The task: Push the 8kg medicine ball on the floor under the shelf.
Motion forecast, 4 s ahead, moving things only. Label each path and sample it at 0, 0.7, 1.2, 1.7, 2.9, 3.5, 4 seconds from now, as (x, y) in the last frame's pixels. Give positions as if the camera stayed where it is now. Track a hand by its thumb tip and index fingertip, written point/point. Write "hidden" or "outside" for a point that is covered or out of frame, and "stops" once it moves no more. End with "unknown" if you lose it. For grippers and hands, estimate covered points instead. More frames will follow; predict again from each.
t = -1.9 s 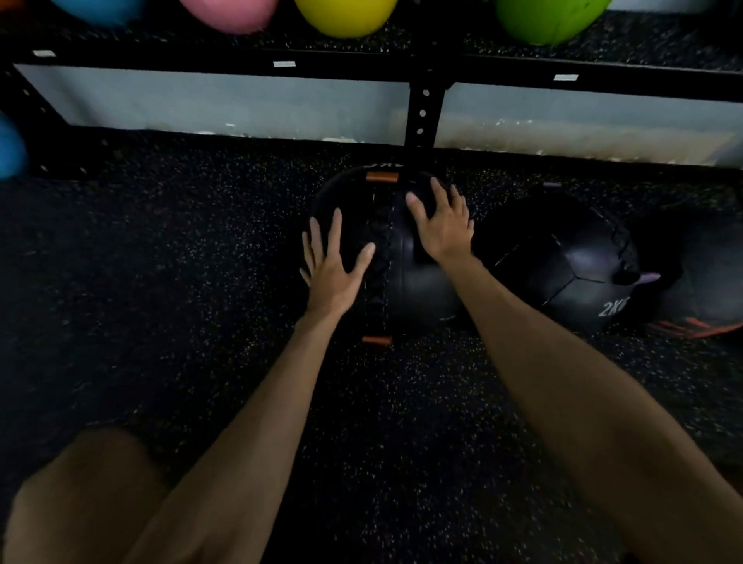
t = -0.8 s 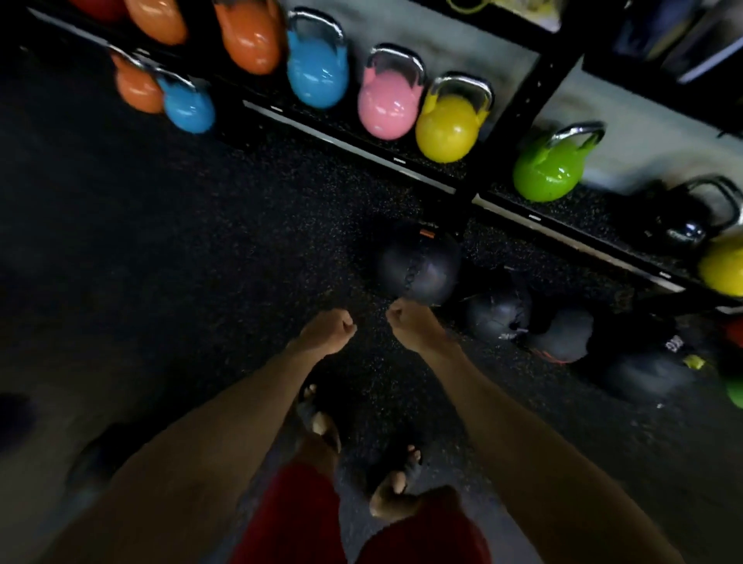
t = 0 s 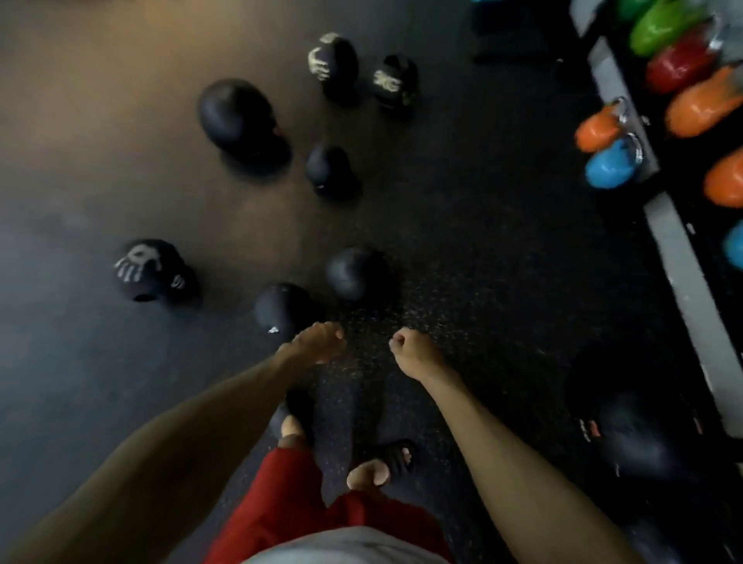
8kg black medicine ball with handles and handprint: (150, 270) (150, 270) (150, 270) (150, 270) (153, 270) (159, 288) (174, 320)
left hand: (333, 343)/(331, 342) (121, 316)/(128, 321) (38, 261)/(46, 268) (42, 207)/(48, 215) (117, 246)/(139, 236) (130, 276)/(155, 265) (140, 309)/(165, 299)
right hand: (386, 336)/(388, 345) (156, 293)/(168, 299) (71, 235)/(83, 243) (59, 189)/(65, 198) (119, 260)/(142, 279) (125, 288)/(141, 308) (149, 331)/(151, 348)

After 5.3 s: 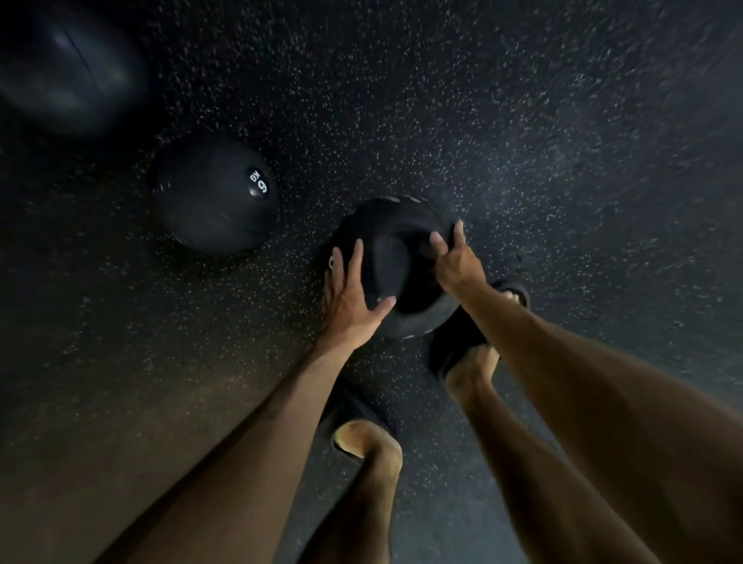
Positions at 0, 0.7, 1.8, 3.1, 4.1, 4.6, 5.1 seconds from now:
8kg black medicine ball with handles and handprint: (395, 267) (438, 183) (398, 41) outside outside outside outside
left hand: (392, 299)/(358, 242) (464, 151)/(399, 126) (384, 7)/(345, 7) outside outside outside outside
right hand: (434, 232)/(461, 222) (475, 176)/(488, 153) (407, 28)/outside outside outside outside outside

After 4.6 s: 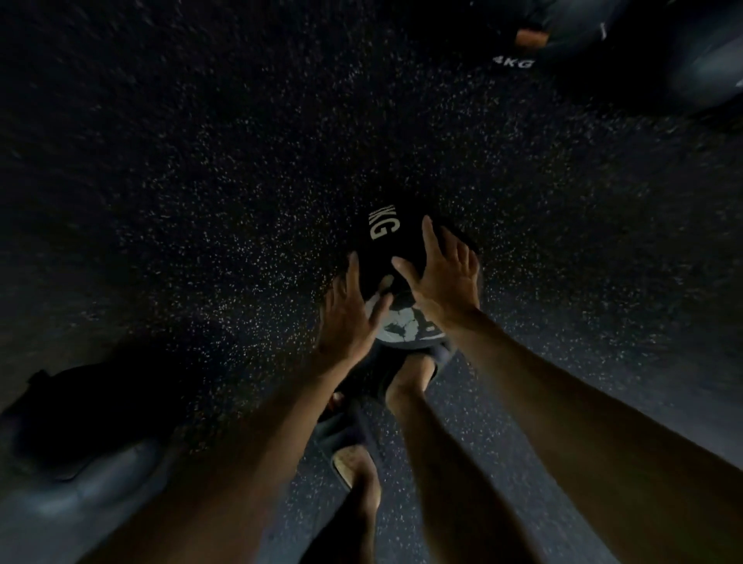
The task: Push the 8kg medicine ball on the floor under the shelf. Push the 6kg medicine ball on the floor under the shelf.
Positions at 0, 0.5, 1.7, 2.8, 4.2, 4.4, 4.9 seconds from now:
8kg black medicine ball with handles and handprint: (399, 274) (396, 208) (362, 40) outside outside stops
left hand: (395, 296)/(356, 257) (382, 171)/(335, 162) outside outside outside/(14, 476) outside/(11, 521) (39, 527)/outside
right hand: (398, 257)/(432, 218) (414, 209)/(430, 164) outside outside (27, 425)/(74, 391) (10, 513)/(50, 476) (35, 520)/(50, 434)

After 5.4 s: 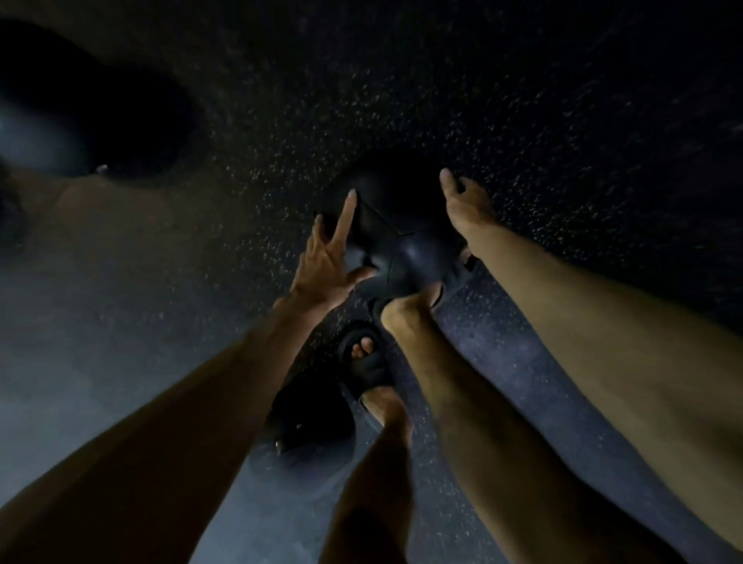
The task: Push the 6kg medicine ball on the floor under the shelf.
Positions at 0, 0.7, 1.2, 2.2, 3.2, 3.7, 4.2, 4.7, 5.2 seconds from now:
black leather medicine ball with stitched panels: (397, 227) (486, 108) (559, 20) outside outside outside stops
left hand: (389, 271)/(350, 196) (517, 93)/(490, 35) outside outside outside outside outside unknown
right hand: (446, 171)/(459, 182) (534, 91)/(565, 103) (596, 26)/(637, 35) outside outside outside unknown

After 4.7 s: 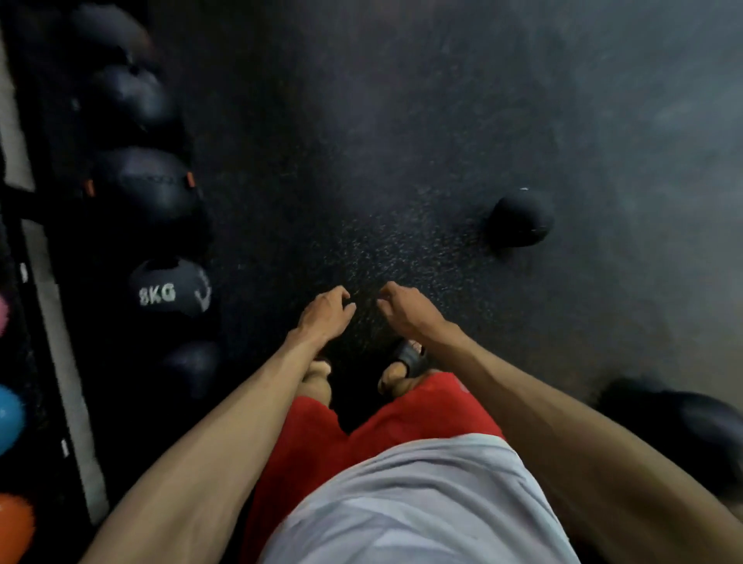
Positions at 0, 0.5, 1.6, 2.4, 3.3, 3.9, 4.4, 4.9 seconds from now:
6kg black rubber slam ball: (524, 217) (524, 217) (524, 217) (524, 217) (486, 242) (461, 263) (439, 290) (422, 316)
left hand: (358, 303)/(350, 299) (503, 236)/(490, 234) (620, 152)/(602, 162) (574, 204)/(555, 216) (504, 225)/(498, 263) (476, 260)/(473, 283) (449, 283)/(450, 317) (427, 317)/(430, 340)
right hand: (385, 301)/(390, 300) (533, 253)/(534, 259) (645, 130)/(637, 135) (571, 186)/(546, 189) (490, 243)/(466, 240) (477, 253)/(448, 248) (433, 297)/(416, 293) (422, 325)/(397, 324)

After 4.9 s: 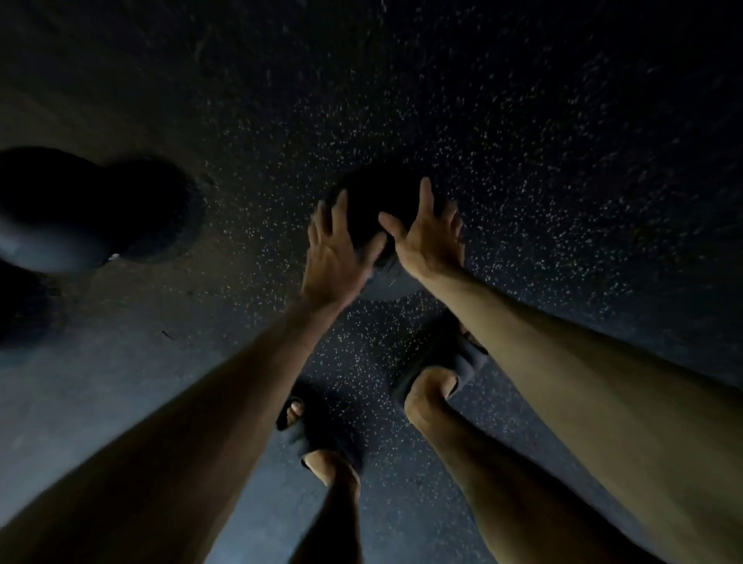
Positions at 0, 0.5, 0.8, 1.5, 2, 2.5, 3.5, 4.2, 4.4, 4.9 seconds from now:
6kg black rubber slam ball: (383, 235) (361, 157) (352, 86) outside outside outside outside outside outside outside
left hand: (386, 236)/(344, 195) (342, 119)/(309, 105) (338, 62)/(299, 25) outside outside outside outside outside outside outside
right hand: (383, 213)/(428, 182) (359, 175)/(400, 112) (353, 29)/(398, 14) outside outside outside outside outside outside outside

